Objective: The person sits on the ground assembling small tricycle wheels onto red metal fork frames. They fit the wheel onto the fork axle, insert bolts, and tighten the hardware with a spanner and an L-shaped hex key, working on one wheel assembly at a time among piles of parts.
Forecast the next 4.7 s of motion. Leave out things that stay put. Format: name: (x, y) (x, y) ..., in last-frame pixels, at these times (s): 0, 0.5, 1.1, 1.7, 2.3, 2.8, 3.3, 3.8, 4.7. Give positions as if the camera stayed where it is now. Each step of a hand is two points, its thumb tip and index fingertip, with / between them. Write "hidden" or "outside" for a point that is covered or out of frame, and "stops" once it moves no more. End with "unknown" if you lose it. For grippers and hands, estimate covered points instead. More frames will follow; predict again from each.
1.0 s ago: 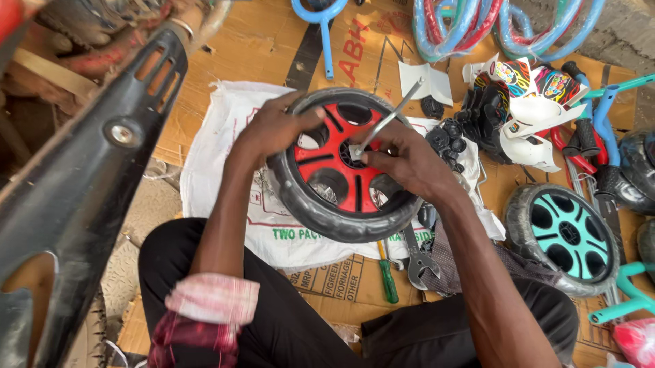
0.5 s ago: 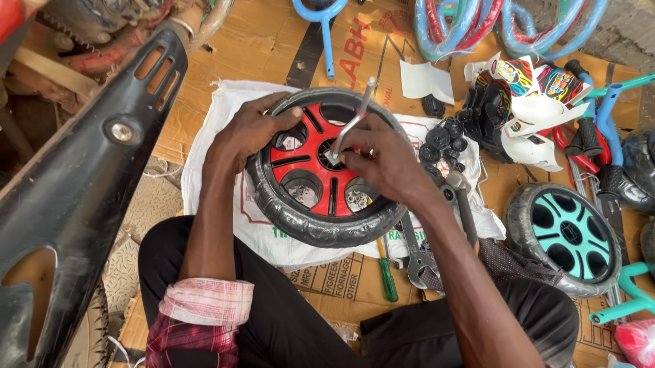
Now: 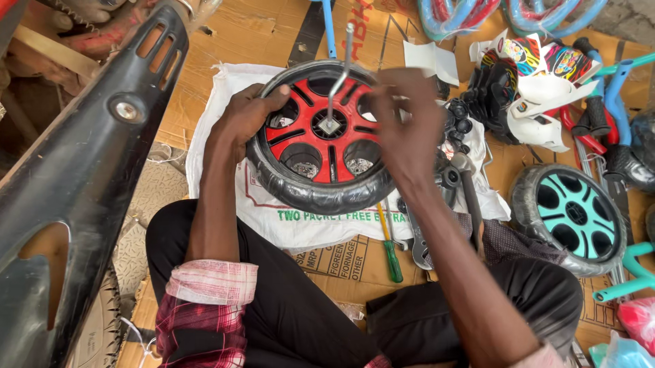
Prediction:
black wheel with red spokes: (325, 136) (332, 129) (343, 142) (346, 148) (349, 149) (346, 148) (340, 146) (340, 147) (337, 142)
bent metal crank axle rod: (342, 79) (346, 67) (370, 88) (378, 92) (380, 101) (377, 96) (373, 93) (373, 95) (364, 89)
left hand: (288, 89)/(285, 95) (285, 87)/(278, 98) (304, 91)/(297, 94) (310, 95)/(298, 94) (315, 96)/(298, 93) (311, 96)/(294, 92) (307, 96)/(294, 96) stops
right hand: (381, 95)/(380, 85) (333, 217)/(332, 210) (444, 165)/(445, 153) (401, 63)/(400, 46) (395, 68)/(410, 65) (390, 78)/(392, 65) (356, 108)/(350, 111) (371, 105)/(358, 103) (377, 133)/(362, 120)

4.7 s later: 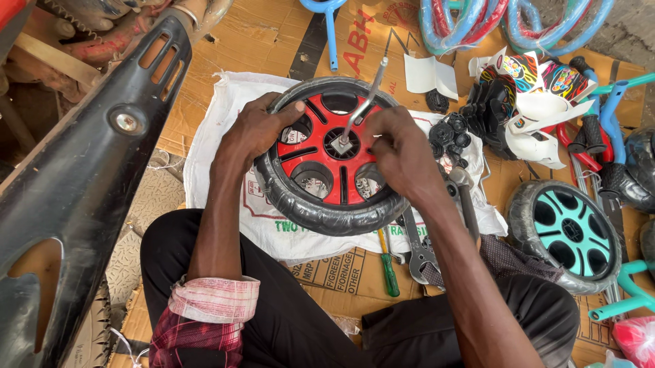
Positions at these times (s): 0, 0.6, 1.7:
right hand: (377, 148)/(363, 134) (332, 153)/(347, 137) (342, 159)/(341, 145)

